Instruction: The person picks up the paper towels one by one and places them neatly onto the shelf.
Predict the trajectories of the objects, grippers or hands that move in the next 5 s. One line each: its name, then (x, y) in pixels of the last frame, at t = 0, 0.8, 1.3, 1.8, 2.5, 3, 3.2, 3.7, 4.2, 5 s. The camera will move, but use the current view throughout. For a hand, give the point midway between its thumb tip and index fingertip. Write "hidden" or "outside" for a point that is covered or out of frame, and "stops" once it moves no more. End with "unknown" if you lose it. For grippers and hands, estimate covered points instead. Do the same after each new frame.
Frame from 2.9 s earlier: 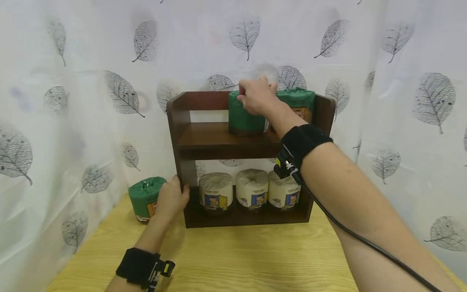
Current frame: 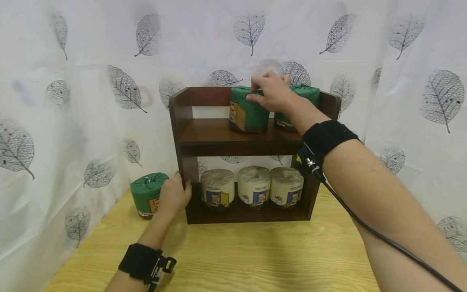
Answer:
right hand: (251, 95) (249, 93) (237, 94) (239, 94) (252, 93) (258, 93) (255, 90) (239, 89) (242, 92) (247, 92)

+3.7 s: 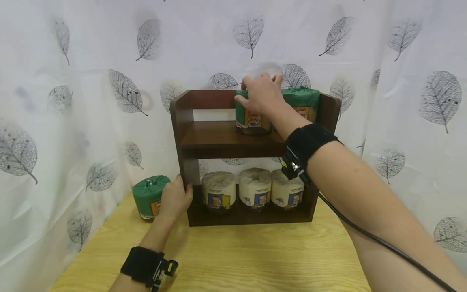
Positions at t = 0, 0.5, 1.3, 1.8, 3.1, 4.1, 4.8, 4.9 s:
right hand: (239, 92) (242, 95) (247, 95) (251, 95) (295, 101) (319, 175) (321, 181) (321, 180)

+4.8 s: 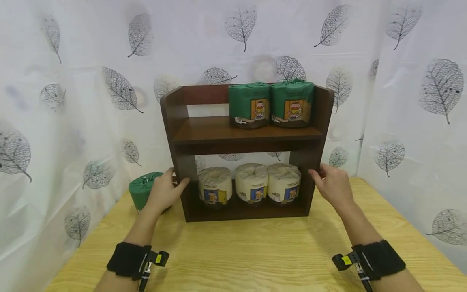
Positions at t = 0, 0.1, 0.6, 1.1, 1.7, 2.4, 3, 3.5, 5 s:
green-wrapped paper roll: (148, 193) (148, 193) (148, 193) (151, 194) (153, 194) (154, 185) (149, 167) (139, 158) (124, 141)
left hand: (183, 175) (182, 173) (163, 163) (156, 181) (155, 191) (155, 183) (153, 168) (144, 158) (137, 150)

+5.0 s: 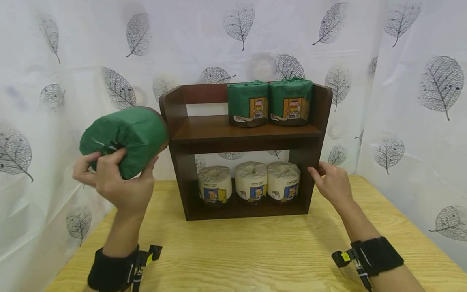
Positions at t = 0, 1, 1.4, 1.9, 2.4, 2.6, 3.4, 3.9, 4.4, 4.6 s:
green-wrapped paper roll: (125, 141) (180, 143) (188, 132) (192, 117) (195, 112) (196, 112) (202, 114) stops
left hand: (138, 150) (184, 153) (191, 141) (200, 128) (200, 120) (201, 117) (201, 107) (190, 104) (190, 97) (191, 97)

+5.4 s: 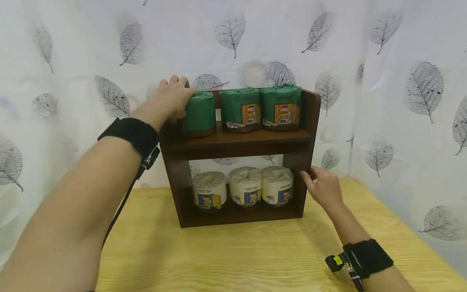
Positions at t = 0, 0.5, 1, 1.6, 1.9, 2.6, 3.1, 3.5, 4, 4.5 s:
left hand: (188, 102) (181, 97) (190, 97) (198, 96) (198, 95) (187, 99) (191, 98) (193, 97) (195, 93) (214, 137)

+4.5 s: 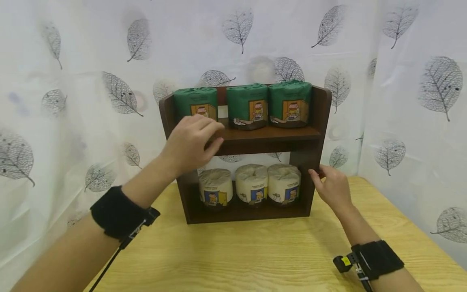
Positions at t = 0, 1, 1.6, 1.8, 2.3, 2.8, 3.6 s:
left hand: (222, 134) (259, 183) (254, 182) (253, 183) (255, 182) (249, 176) (168, 174)
right hand: (313, 174) (314, 173) (314, 173) (314, 174) (313, 173) (313, 173) (319, 161)

